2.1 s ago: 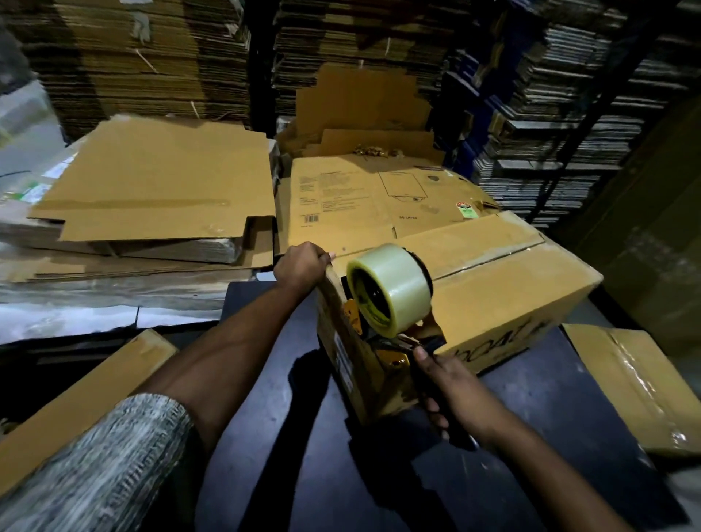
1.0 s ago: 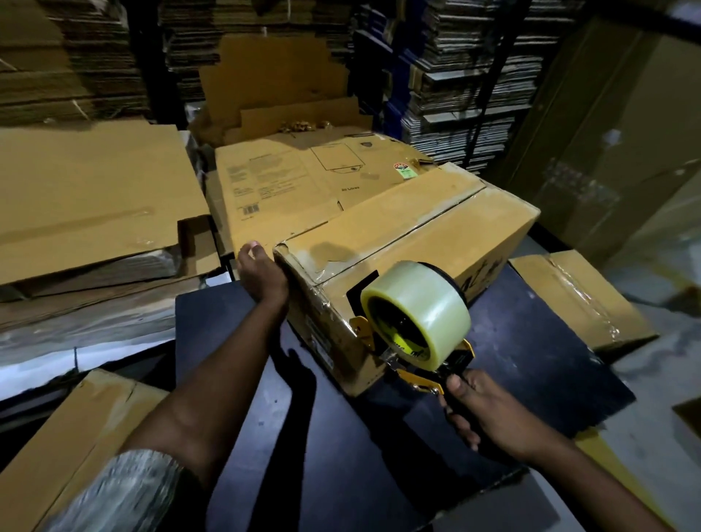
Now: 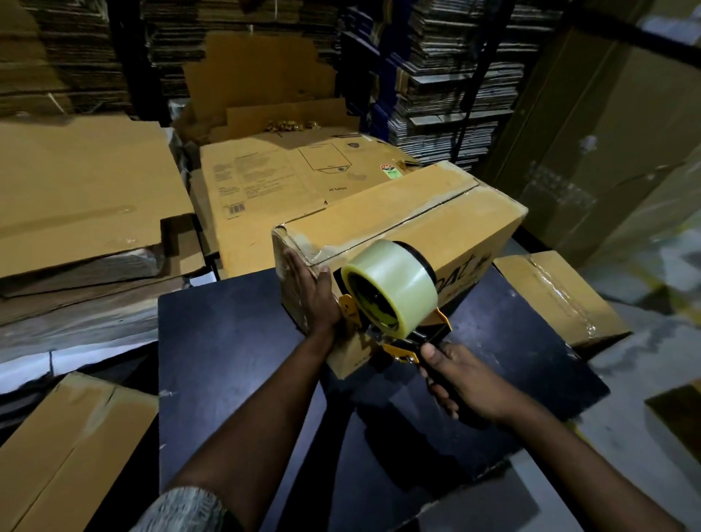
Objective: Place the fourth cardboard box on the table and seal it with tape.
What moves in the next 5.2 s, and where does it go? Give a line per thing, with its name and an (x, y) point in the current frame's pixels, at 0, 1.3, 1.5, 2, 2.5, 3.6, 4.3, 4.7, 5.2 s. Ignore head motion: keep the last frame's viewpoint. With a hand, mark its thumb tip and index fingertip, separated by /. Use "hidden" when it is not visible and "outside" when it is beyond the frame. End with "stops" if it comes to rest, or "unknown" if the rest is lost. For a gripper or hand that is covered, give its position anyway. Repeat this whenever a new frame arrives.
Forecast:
cardboard box with boAt logo: (396, 243) (398, 259) (398, 258) (398, 261) (394, 261) (388, 314) (387, 315) (393, 309) (376, 315)
yellow tape dispenser with clear tape roll: (392, 310) (431, 378) (425, 374) (455, 375) (482, 363) (378, 243) (368, 252) (386, 252) (498, 232)
left hand: (324, 267)/(291, 254) (367, 328)/(393, 306) (370, 335)/(391, 307) (372, 324)/(386, 314) (382, 311)/(390, 262) (279, 393)/(295, 358) (244, 377)/(226, 331) (256, 348)/(254, 341) (396, 262)/(402, 290)
right hand: (420, 345)/(424, 375) (459, 412)/(449, 434) (452, 409)/(443, 429) (474, 413)/(461, 436) (502, 402)/(476, 426) (390, 281)/(364, 318) (379, 289)/(356, 325) (400, 281)/(378, 330) (519, 263)/(502, 304)

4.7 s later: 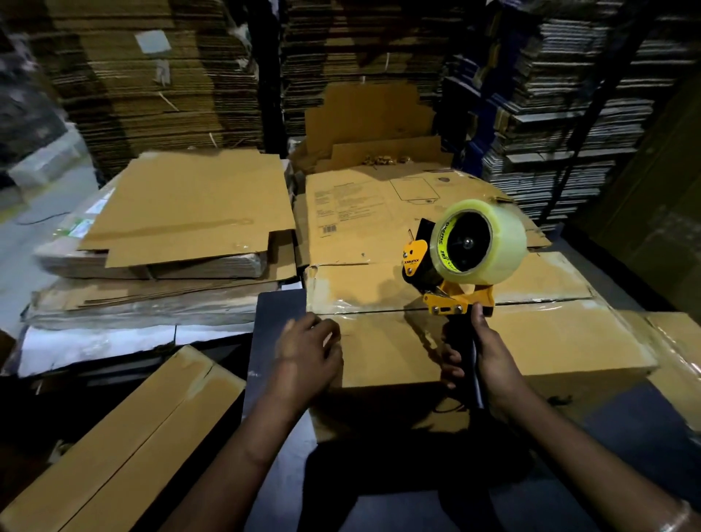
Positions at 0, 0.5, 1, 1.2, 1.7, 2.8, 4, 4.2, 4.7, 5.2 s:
cardboard box with boAt logo: (466, 329) (485, 332) (523, 305) stops
yellow tape dispenser with clear tape roll: (464, 272) (589, 268) outside outside outside (669, 271) outside outside outside outside
left hand: (336, 341)/(335, 336) (474, 287)/(478, 315) (566, 295)/(587, 299) (581, 294)/(605, 300) (574, 257)/(585, 254) (545, 245)/(537, 248) (557, 249)/(537, 254) (558, 248)/(538, 254) (593, 274)/(579, 274) (600, 279)/(581, 274)
right hand: (475, 300)/(448, 344) (612, 302)/(589, 344) outside outside outside (695, 294)/(658, 334) outside outside outside outside

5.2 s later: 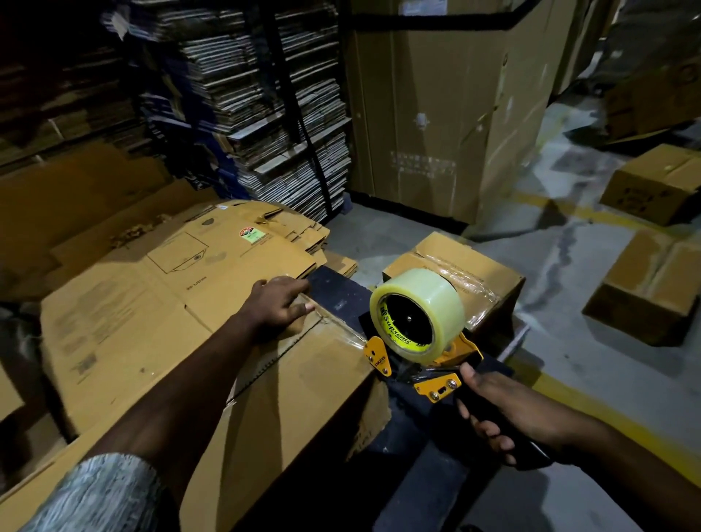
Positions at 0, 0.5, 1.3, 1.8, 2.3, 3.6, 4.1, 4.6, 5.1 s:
cardboard box with boAt logo: (197, 433) (197, 433) (197, 433) (197, 433) (197, 433) (194, 458) (208, 448) (218, 429) (230, 416)
yellow tape dispenser with clear tape roll: (421, 342) (423, 343) (422, 342) (425, 342) (408, 330) (433, 380) (442, 389) (440, 378) (455, 363)
left hand: (313, 302)/(309, 295) (360, 341)/(356, 333) (309, 288)/(293, 286) (299, 281)/(284, 286) (281, 273)/(274, 271) (364, 339)/(377, 326) (381, 342)/(384, 340) (380, 341)/(383, 338) (388, 344)/(388, 344)
right hand: (456, 364)/(460, 416) (455, 365)/(459, 416) (458, 366)/(456, 415) (460, 366)/(458, 418) (440, 346)/(444, 396) (474, 405)/(477, 440) (485, 416)/(485, 450) (475, 404)/(471, 442) (478, 385)/(481, 426)

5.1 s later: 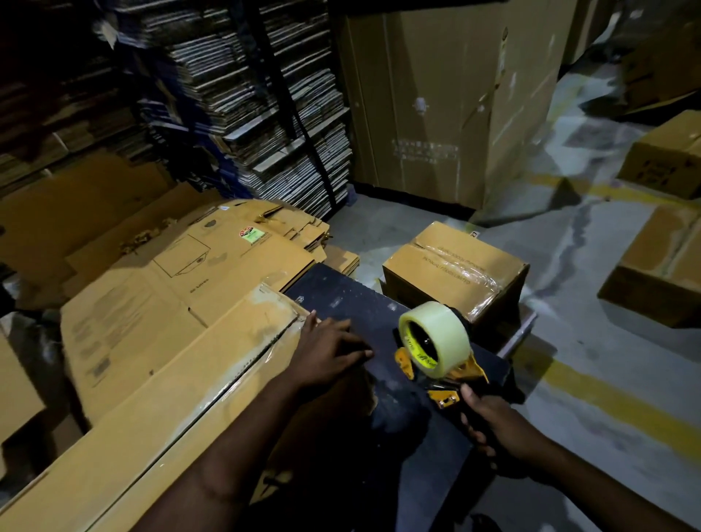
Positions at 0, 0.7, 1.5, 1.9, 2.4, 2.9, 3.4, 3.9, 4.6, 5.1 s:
cardboard box with boAt logo: (197, 428) (190, 443) (190, 443) (190, 443) (184, 471) (184, 475) (167, 480) outside outside outside
yellow tape dispenser with clear tape roll: (438, 362) (396, 331) (392, 344) (400, 338) stops
left hand: (369, 346)/(371, 345) (371, 356)/(363, 358) (357, 337)/(370, 339) (328, 327)/(338, 305) (297, 358)/(270, 339) (277, 389)/(251, 362) (206, 453)/(200, 420) outside/(78, 507) outside outside
right hand: (460, 384)/(465, 425) (413, 355)/(433, 347) (413, 364)/(430, 337) (351, 371)/(342, 350) (340, 324)/(326, 306) (277, 376)/(278, 322) (279, 379)/(277, 322) (260, 383)/(273, 325) (212, 423)/(254, 361) outside

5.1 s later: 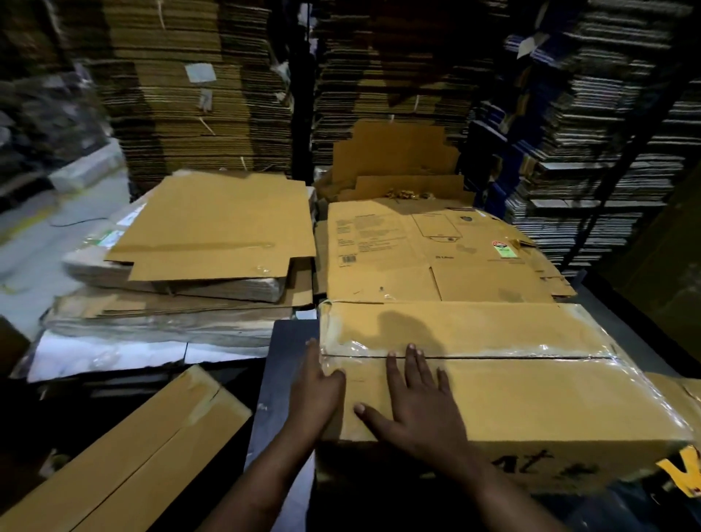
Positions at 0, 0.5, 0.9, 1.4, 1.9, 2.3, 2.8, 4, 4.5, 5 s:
cardboard box with boAt logo: (487, 384) (481, 387) (479, 389) (478, 389) (435, 378) (483, 413) (495, 411) outside outside outside
left hand: (339, 370)/(328, 336) (326, 334)/(329, 326) (338, 307)/(341, 307) (327, 310)/(331, 307) (313, 352)/(305, 353) (380, 436)/(351, 418) (479, 417)/(449, 356) outside outside outside
right hand: (359, 404)/(394, 348) (358, 408)/(388, 351) (359, 410)/(387, 352) (360, 415)/(387, 353) (403, 404)/(392, 372) (488, 419)/(476, 392) (506, 427)/(519, 395) outside outside outside

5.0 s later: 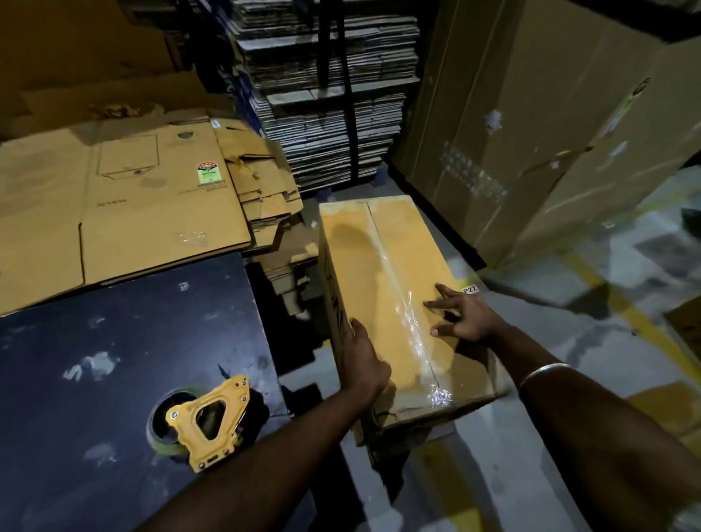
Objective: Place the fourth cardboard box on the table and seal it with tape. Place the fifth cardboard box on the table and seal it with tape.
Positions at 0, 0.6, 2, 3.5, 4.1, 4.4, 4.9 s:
cardboard box with boAt logo: (400, 307) (383, 286) stops
left hand: (384, 361)/(348, 317) (342, 358)/(334, 333) outside unknown
right hand: (432, 335)/(426, 304) (362, 328)/(371, 323) outside unknown

